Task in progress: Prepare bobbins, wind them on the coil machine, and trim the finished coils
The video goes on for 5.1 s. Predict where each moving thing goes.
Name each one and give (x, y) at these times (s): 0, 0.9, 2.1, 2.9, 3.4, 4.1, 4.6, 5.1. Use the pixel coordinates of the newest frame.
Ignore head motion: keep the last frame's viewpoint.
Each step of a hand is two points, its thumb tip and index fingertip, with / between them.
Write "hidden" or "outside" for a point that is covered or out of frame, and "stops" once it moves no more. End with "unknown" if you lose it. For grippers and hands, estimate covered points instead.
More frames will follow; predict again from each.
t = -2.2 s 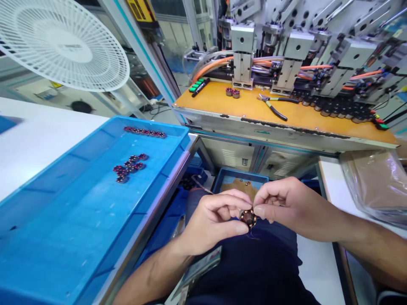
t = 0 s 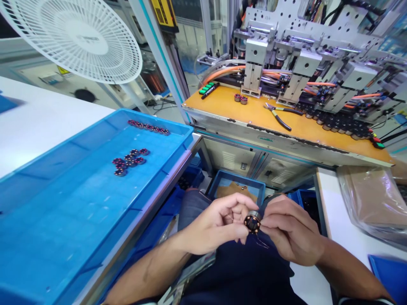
copper-wound stator coil: (252, 222) (245, 232) (243, 207) (246, 210) (247, 190) (248, 193) (261, 193) (249, 197)
left hand: (250, 235)/(258, 211) (241, 223)/(249, 234) (233, 232)/(225, 217) (226, 207)/(236, 193) (249, 210)/(242, 195) (248, 206)/(240, 194) (236, 179)/(238, 174) (254, 208)/(259, 188)
right hand: (266, 223)/(261, 228) (256, 237)/(251, 243) (265, 206)/(257, 209) (262, 206)/(255, 210) (263, 193)/(261, 199) (251, 203)/(256, 207) (261, 196)/(263, 191) (254, 213)/(257, 195)

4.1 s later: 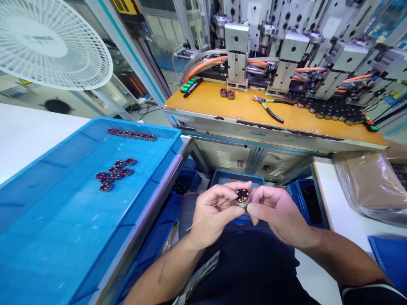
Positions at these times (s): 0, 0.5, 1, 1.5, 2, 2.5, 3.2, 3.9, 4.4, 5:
copper-wound stator coil: (242, 197) (257, 195) (245, 201) (239, 204) (242, 214) (238, 210) (215, 190) (225, 191) (225, 192) (224, 197)
green-and-black cutting pliers: (269, 106) (269, 106) (269, 106) (269, 106) (269, 106) (269, 106) (276, 140) (248, 217) (249, 218) (260, 214)
left hand: (243, 211)/(234, 199) (230, 182)/(231, 175) (251, 212)/(254, 191) (242, 212)/(247, 200) (244, 221)/(250, 212) (236, 221)/(243, 218) (216, 199)/(219, 192) (224, 201)/(229, 191) (225, 202)/(228, 192) (226, 208)/(201, 200)
right hand: (246, 208)/(253, 210) (257, 197)/(258, 193) (252, 218)/(252, 198) (286, 191)/(283, 188) (260, 214)/(257, 210) (256, 161)/(262, 177) (282, 158)/(276, 135) (256, 245)/(243, 206) (254, 239)/(238, 212) (270, 242)/(258, 206)

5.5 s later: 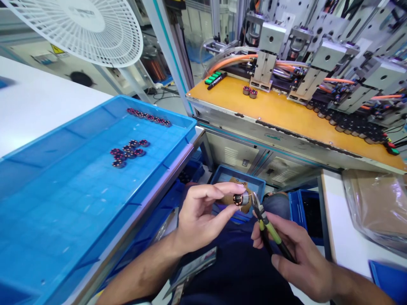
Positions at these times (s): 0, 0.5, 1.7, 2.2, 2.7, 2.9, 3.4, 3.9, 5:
copper-wound stator coil: (241, 199) (241, 199) (143, 137) (171, 123) stops
red-wound stator coil: (246, 91) (246, 91) (246, 91) (246, 91) (246, 91) (246, 91) (245, 120) (244, 182) (252, 205)
green-and-black cutting pliers: (265, 225) (264, 225) (292, 109) (293, 109) (293, 111) (292, 110) (293, 110) (297, 114) (297, 114)
left hand: (234, 210)/(221, 199) (234, 211)/(224, 199) (155, 135)/(152, 135) (176, 124)/(172, 122) (176, 106)/(166, 98) (232, 94)/(224, 78) (229, 92)/(213, 67) (248, 193)/(235, 156) (251, 218)/(243, 178)
right hand: (275, 257)/(273, 215) (269, 255)/(265, 215) (291, 115)/(297, 109) (293, 114)/(297, 108) (292, 113)/(295, 109) (292, 115)/(293, 111) (291, 115)/(294, 112) (283, 187)/(259, 178) (264, 212)/(263, 206)

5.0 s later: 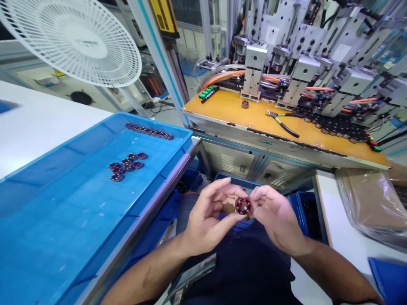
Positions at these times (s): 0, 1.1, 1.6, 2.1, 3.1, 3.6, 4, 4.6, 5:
red-wound stator coil: (243, 206) (248, 218) (249, 224) (249, 225) (245, 231) (247, 229) (251, 222) (253, 228) (255, 216)
left hand: (242, 218)/(230, 181) (248, 230)/(254, 212) (249, 237)/(256, 216) (251, 239)/(256, 220) (244, 254)/(255, 226) (247, 249)/(257, 223) (249, 235)/(253, 215) (235, 232)/(239, 214) (252, 224)/(252, 213)
right hand: (252, 211)/(253, 206) (259, 217)/(270, 220) (251, 205)/(260, 213) (257, 220)/(260, 232) (270, 234)/(264, 224) (262, 235)/(257, 235) (264, 225)/(261, 231) (268, 226)/(264, 232) (269, 220)/(267, 226)

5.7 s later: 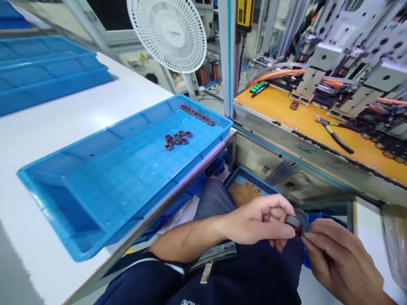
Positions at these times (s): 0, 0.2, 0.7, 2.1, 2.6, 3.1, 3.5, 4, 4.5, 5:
red-wound stator coil: (293, 225) (294, 215) (291, 214) (298, 206) (301, 202) (298, 206) (294, 210) (294, 212) (277, 196) (278, 188)
green-and-black cutting pliers: (333, 130) (333, 130) (333, 130) (333, 130) (333, 130) (333, 130) (333, 130) (333, 130) (327, 126) (338, 148)
left hand: (298, 237)/(293, 223) (289, 239)/(284, 213) (290, 226)/(287, 213) (293, 220)/(296, 205) (282, 196)/(279, 179) (295, 217)/(308, 201) (290, 217)/(305, 212) (290, 220)/(304, 218) (274, 203)/(284, 200) (275, 196)/(283, 194)
right hand: (305, 237)/(303, 240) (310, 224)/(308, 219) (308, 222)/(304, 223) (305, 217)/(301, 221) (300, 203)/(310, 200) (302, 225)/(307, 217) (343, 217)/(339, 215) (316, 198)/(310, 220) (315, 132)/(321, 128) (341, 160)/(339, 142)

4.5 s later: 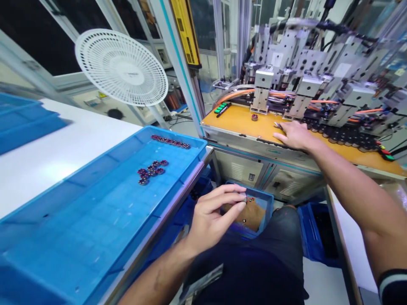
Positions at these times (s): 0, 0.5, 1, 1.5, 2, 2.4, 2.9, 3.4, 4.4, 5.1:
red-wound stator coil: (244, 200) (244, 193) (242, 191) (242, 192) (244, 193) (244, 198) (244, 200) (243, 200) (166, 169) (186, 150)
green-and-black cutting pliers: (282, 128) (296, 144) (268, 227) (262, 219) (263, 220) (271, 223) (266, 224) (267, 223) (285, 128) (286, 128)
left hand: (243, 206)/(248, 202) (243, 201)/(248, 197) (240, 199)/(246, 194) (241, 201)/(246, 195) (242, 202)/(247, 197) (241, 211)/(227, 200) (241, 213)/(227, 199) (240, 212)/(230, 198) (174, 171)/(171, 166) (191, 147)/(188, 145)
right hand: (274, 135)/(279, 130) (299, 153)/(295, 139) (265, 254)/(256, 220) (261, 241)/(255, 207) (261, 232)/(255, 230) (275, 247)/(267, 210) (274, 251)/(265, 212) (272, 243)/(257, 216) (284, 131)/(289, 127) (285, 131)/(288, 126)

